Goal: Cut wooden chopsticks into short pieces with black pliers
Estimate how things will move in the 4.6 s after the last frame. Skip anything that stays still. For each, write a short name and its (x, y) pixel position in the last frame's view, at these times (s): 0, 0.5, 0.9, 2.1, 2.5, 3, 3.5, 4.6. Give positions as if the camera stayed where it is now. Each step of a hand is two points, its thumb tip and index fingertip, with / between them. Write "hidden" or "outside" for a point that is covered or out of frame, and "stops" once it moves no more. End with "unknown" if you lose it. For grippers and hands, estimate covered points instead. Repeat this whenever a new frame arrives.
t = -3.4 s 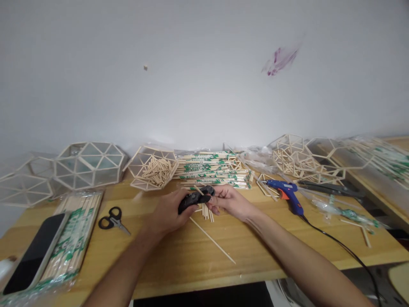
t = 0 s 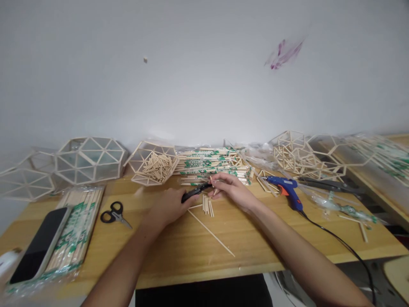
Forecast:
black pliers: (196, 191) (194, 183) (203, 181) (192, 198) (196, 182) (195, 184) (196, 185) (186, 180)
long wooden chopstick: (212, 234) (212, 234) (212, 234) (212, 234) (212, 234) (212, 234) (198, 218) (207, 183)
short wooden chopstick piece: (211, 182) (205, 193) (179, 200) hidden hidden hidden hidden hidden
left hand: (197, 195)/(186, 202) (192, 190)/(188, 192) (188, 198)/(189, 198) (193, 201)/(192, 194) (189, 193)/(188, 191) (190, 192)/(188, 193) (190, 194)/(189, 193) (187, 185)/(185, 188)
right hand: (210, 182)/(211, 182) (203, 197)/(208, 198) (179, 204)/(181, 206) (66, 139)/(62, 139) (164, 171)/(165, 154) (208, 202)/(215, 202) (205, 222)/(204, 218) (210, 186)/(202, 182)

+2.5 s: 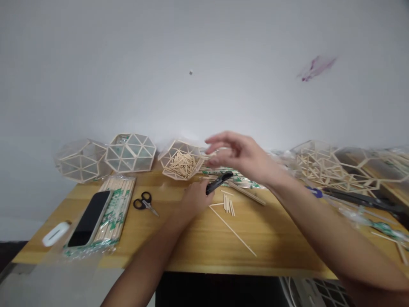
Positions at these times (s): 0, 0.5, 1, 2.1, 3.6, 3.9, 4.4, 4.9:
black pliers: (219, 182) (217, 183) (219, 184) (211, 178) (214, 180) (199, 172) (176, 168) (163, 164)
long wooden chopstick: (233, 230) (233, 230) (220, 215) (232, 182) (259, 211) (222, 181) (216, 180) (215, 177)
left hand: (212, 191)/(210, 189) (212, 190)/(210, 191) (212, 192)/(211, 191) (213, 183)/(209, 186) (213, 186)/(212, 185) (212, 181)/(211, 181) (197, 169)/(194, 174) (186, 164)/(183, 171)
right hand: (209, 163)/(207, 150) (232, 200)/(237, 202) (227, 220)/(226, 216) (235, 186)/(226, 181) (246, 185)/(236, 184) (240, 184)/(236, 184) (236, 190)/(236, 184) (239, 186)/(235, 190)

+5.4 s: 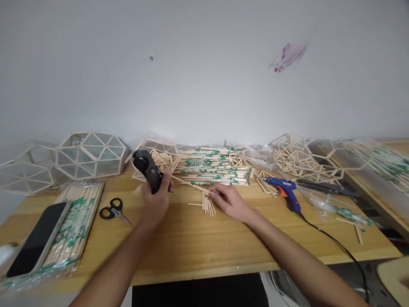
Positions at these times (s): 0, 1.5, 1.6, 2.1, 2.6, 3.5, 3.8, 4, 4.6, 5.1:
black pliers: (148, 170) (199, 190) (199, 190) (200, 189) (201, 194) (186, 179) (193, 182) (196, 185) (199, 190) (203, 199)
long wooden chopstick: (190, 184) (198, 177) (198, 177) (198, 178) (199, 181) (188, 174) (197, 176) (202, 180) (200, 174) (210, 184)
left hand: (168, 170)/(166, 178) (190, 197)/(198, 183) (190, 198)/(198, 184) (188, 199)/(197, 188) (194, 200)/(198, 193) (187, 185)/(186, 177) (193, 187)/(189, 187) (196, 189)/(189, 196) (199, 192)/(192, 200) (205, 201)/(193, 209)
right hand: (210, 192)/(209, 195) (215, 188)/(218, 202) (215, 188)/(218, 202) (214, 188)/(221, 203) (216, 192)/(222, 207) (213, 185)/(215, 188) (217, 182)/(215, 184) (212, 185)/(209, 189) (209, 193)/(211, 190) (210, 189)/(210, 193)

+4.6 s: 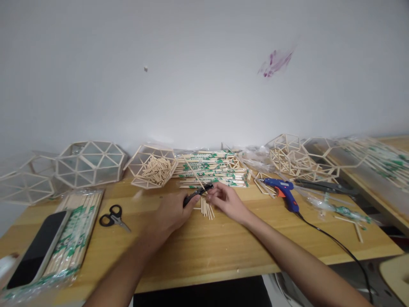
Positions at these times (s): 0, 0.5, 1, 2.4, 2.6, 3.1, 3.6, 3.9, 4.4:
black pliers: (197, 194) (201, 203) (200, 200) (194, 188) (196, 189) (198, 191) stops
long wooden chopstick: (197, 178) (208, 188) (210, 181) (186, 213) (187, 215) (186, 218) hidden hidden hidden
left hand: (197, 196)/(191, 204) (204, 205)/(192, 213) (202, 202)/(189, 208) (186, 195)/(189, 189) (186, 197)/(189, 190) stops

